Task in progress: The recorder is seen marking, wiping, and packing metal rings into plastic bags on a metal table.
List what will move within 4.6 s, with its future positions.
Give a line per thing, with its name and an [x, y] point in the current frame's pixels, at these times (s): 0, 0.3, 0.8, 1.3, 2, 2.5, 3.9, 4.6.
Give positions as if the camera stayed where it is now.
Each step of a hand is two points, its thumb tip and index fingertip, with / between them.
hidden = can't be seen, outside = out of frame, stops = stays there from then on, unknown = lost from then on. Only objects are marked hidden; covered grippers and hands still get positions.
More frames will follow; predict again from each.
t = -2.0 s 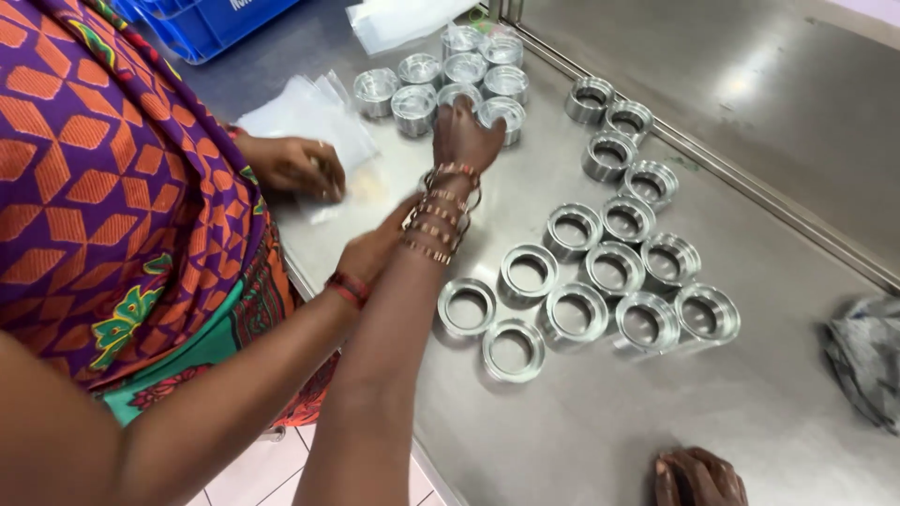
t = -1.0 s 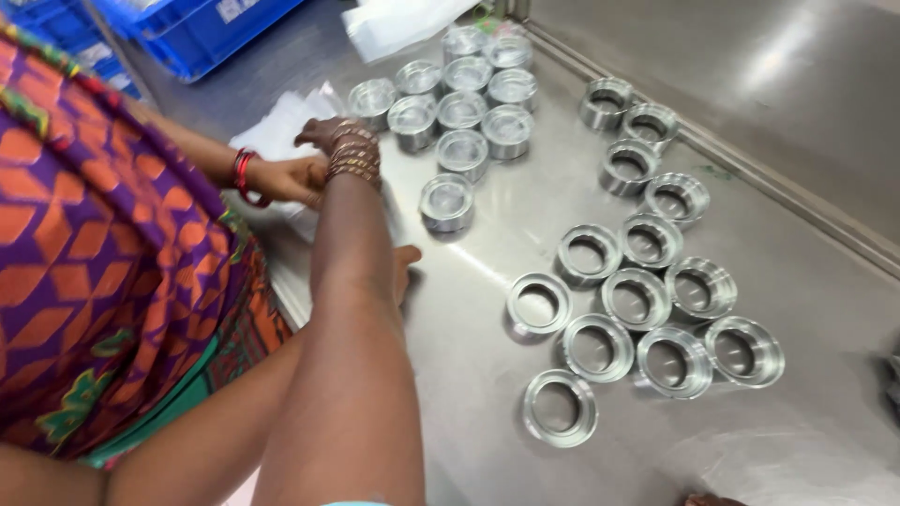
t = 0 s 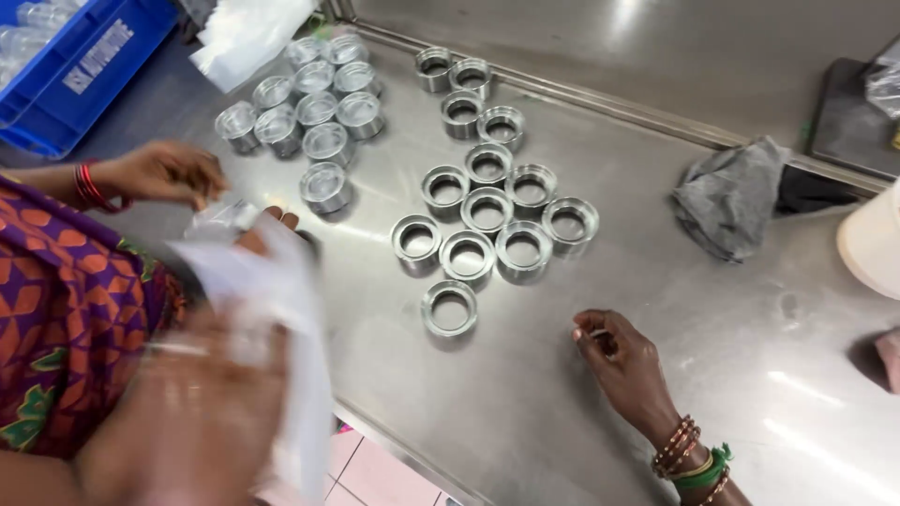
stack of clear plastic bags: [274, 330] [473, 411] [523, 393] [507, 411] stops
metal ring: [523, 250] [523, 250] [528, 246] [712, 329] [568, 382] [515, 438] [344, 317] [344, 317]
metal ring: [467, 260] [467, 260] [467, 260] [467, 260] [467, 260] [467, 260] [619, 304] [544, 382]
left hand: [241, 286]/[194, 285] [327, 205]/[330, 181] [645, 488]/[607, 396] [597, 429]/[589, 427] [546, 364]/[537, 390] [532, 459]/[522, 420] [566, 426]/[564, 421] [527, 375]/[532, 388]
right hand: [579, 336]/[579, 325] [582, 308]/[593, 283] [511, 274]/[522, 211] [676, 346]/[723, 294] [563, 364]/[576, 355] [544, 419]/[525, 376] [600, 336]/[605, 279] [553, 371]/[562, 389]

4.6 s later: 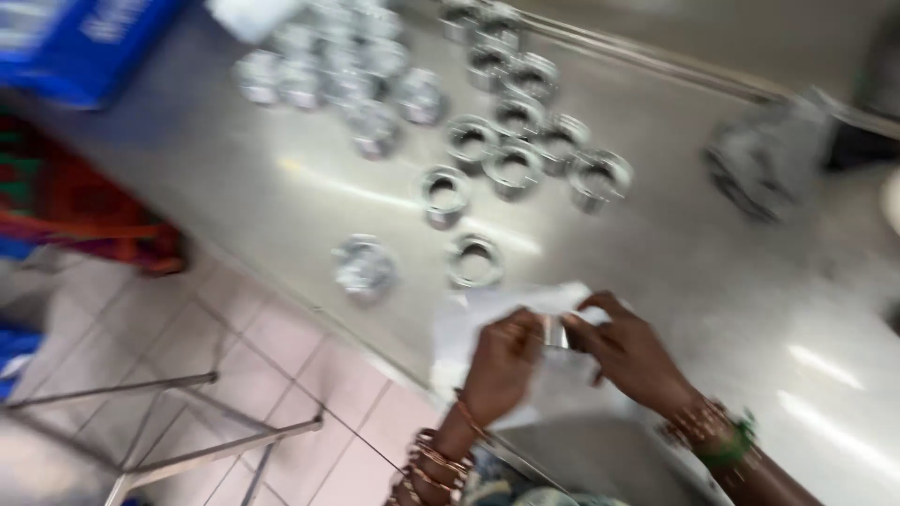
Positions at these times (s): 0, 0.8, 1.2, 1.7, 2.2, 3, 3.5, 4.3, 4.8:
metal ring: [560, 333] [512, 367] [411, 310] [349, 246] stops
metal ring: [474, 263] [474, 263] [474, 263] [492, 254] [631, 261] [565, 300] [514, 330] [389, 291] [389, 291]
metal ring: [444, 195] [444, 195] [444, 195] [444, 195] [444, 195] [444, 195] [444, 195] [442, 197] [602, 287]
left hand: [544, 321]/[548, 336] [453, 340]/[506, 327] [420, 329]/[390, 289] [534, 355]/[514, 320] [567, 384]/[563, 395] [500, 322]/[501, 363] [482, 360]/[482, 322] [580, 395]/[554, 344] [575, 378]/[565, 391]
right hand: [570, 324]/[577, 343] [500, 377]/[480, 330] [482, 313]/[467, 271] [483, 285]/[492, 220] [625, 279]/[638, 238] [591, 334]/[596, 282] [505, 309]/[504, 285] [433, 229]/[437, 166] [629, 266]/[579, 273]

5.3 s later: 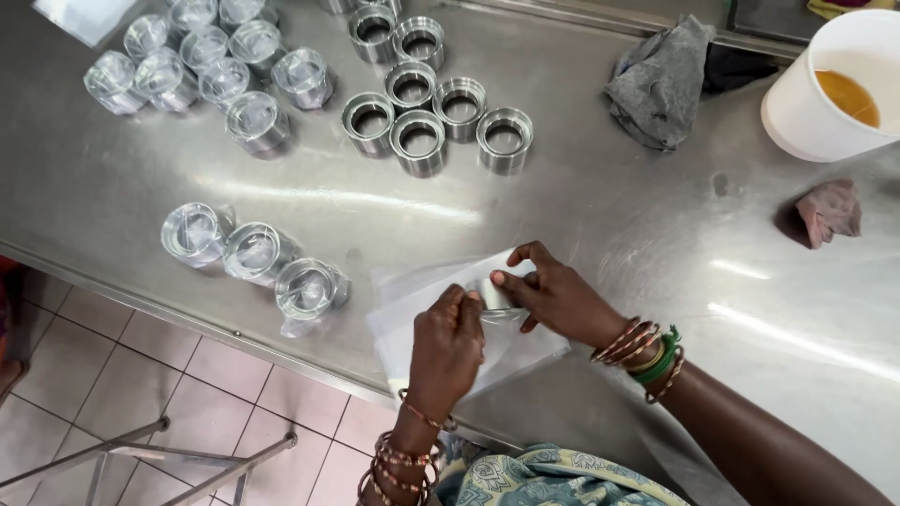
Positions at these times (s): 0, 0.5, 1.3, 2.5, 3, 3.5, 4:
metal ring: [502, 294] [491, 345] [402, 225] [368, 240] stops
metal ring: [418, 142] [418, 142] [418, 142] [523, 306] [563, 315] [501, 321] [426, 180]
left hand: [472, 291]/[483, 321] [429, 315]/[455, 320] [398, 247]/[379, 195] [488, 307]/[496, 330] [525, 337]/[546, 361] [467, 292]/[492, 276] [446, 210]/[442, 171]
right hand: [497, 277]/[510, 266] [474, 326]/[453, 289] [445, 230]/[431, 188] [529, 281]/[519, 288] [516, 363]/[480, 292] [500, 321]/[483, 302] [510, 167]/[536, 97]

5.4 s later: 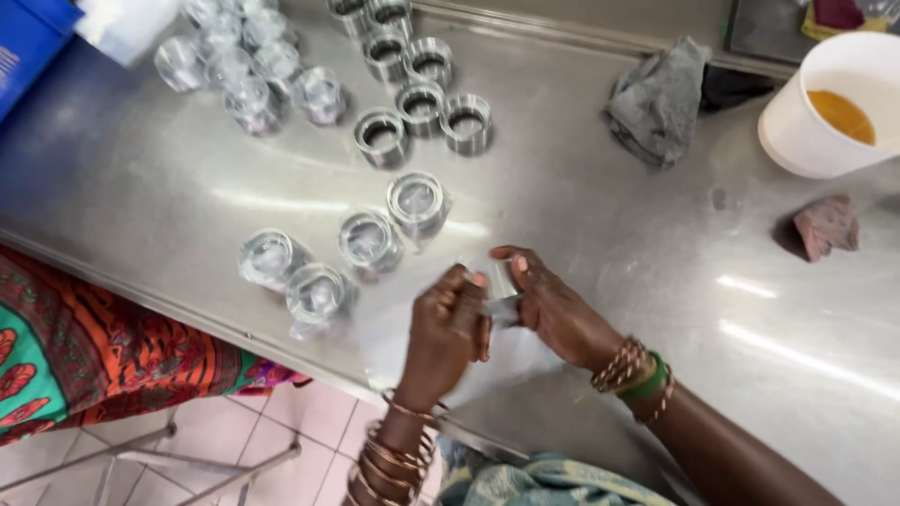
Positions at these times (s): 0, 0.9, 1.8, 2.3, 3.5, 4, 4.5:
metal ring: [499, 292] [508, 328] [477, 180] [483, 190] stops
metal ring: [465, 124] [465, 124] [465, 124] [523, 147] [571, 421] [538, 334] [583, 192]
left hand: [482, 281]/[486, 307] [482, 275]/[503, 272] [485, 231]/[481, 192] [514, 367]/[508, 380] [594, 467]/[539, 429] [569, 343]/[546, 323] [588, 265]/[588, 210]
right hand: [520, 267]/[472, 267] [491, 329]/[508, 266] [480, 156]/[507, 89] [537, 142]/[520, 138] [549, 338]/[530, 326] [571, 376]/[545, 358] [649, 186]/[643, 168]

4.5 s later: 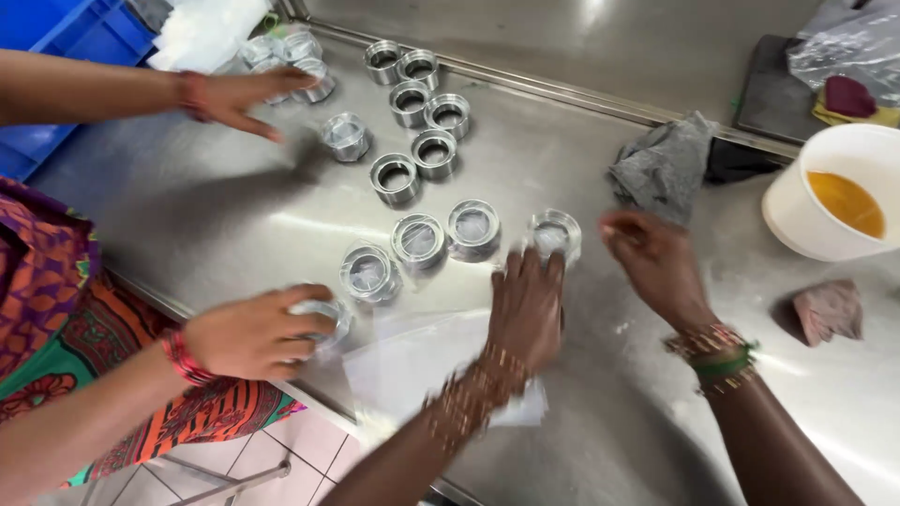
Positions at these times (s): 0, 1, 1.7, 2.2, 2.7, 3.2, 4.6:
metal ring: [394, 179] [479, 314] [437, 343] [401, 367] [346, 286] [317, 274] [317, 274]
metal ring: [433, 153] [433, 153] [433, 153] [433, 153] [433, 153] [434, 156] [416, 359]
left hand: [549, 303]/[551, 252] [471, 349]/[477, 371] [356, 356]/[360, 383] [395, 372]/[405, 351] [338, 313]/[334, 272] [500, 403]/[487, 369] [422, 361]/[390, 319]
right hand: [607, 235]/[605, 219] [495, 286]/[463, 304] [437, 401]/[428, 306] [419, 360]/[395, 336] [456, 231]/[461, 200] [415, 172]/[450, 133] [418, 323]/[411, 307]

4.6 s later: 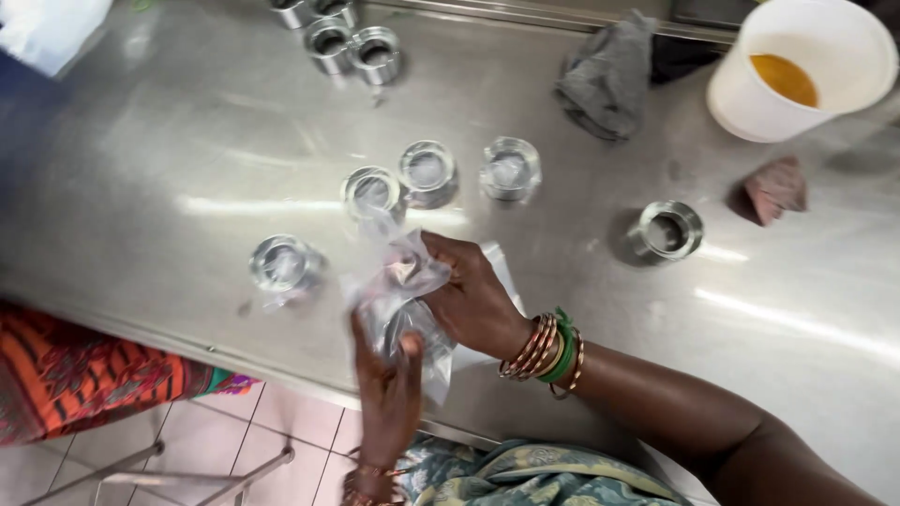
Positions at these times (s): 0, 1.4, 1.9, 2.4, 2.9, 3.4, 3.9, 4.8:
metal ring: [375, 56] [456, 143] [524, 284] [469, 302] [389, 329] [344, 318] [237, 263] [237, 263]
metal ring: [330, 46] [330, 46] [330, 46] [330, 46] [330, 46] [330, 46] [341, 42] [485, 314]
left hand: [408, 329]/[363, 292] [492, 314]/[473, 339] [484, 303]/[488, 330] [456, 302]/[466, 336] [396, 355]/[354, 303] [353, 303]/[341, 280] [457, 300]/[417, 265] [451, 306]/[464, 332]
right hand: [396, 291]/[384, 275] [486, 112]/[453, 115] [535, 256]/[510, 264] [536, 241]/[535, 227] [456, 258]/[434, 231] [367, 324]/[360, 308] [326, 73]/[349, 1] [483, 301]/[490, 296]

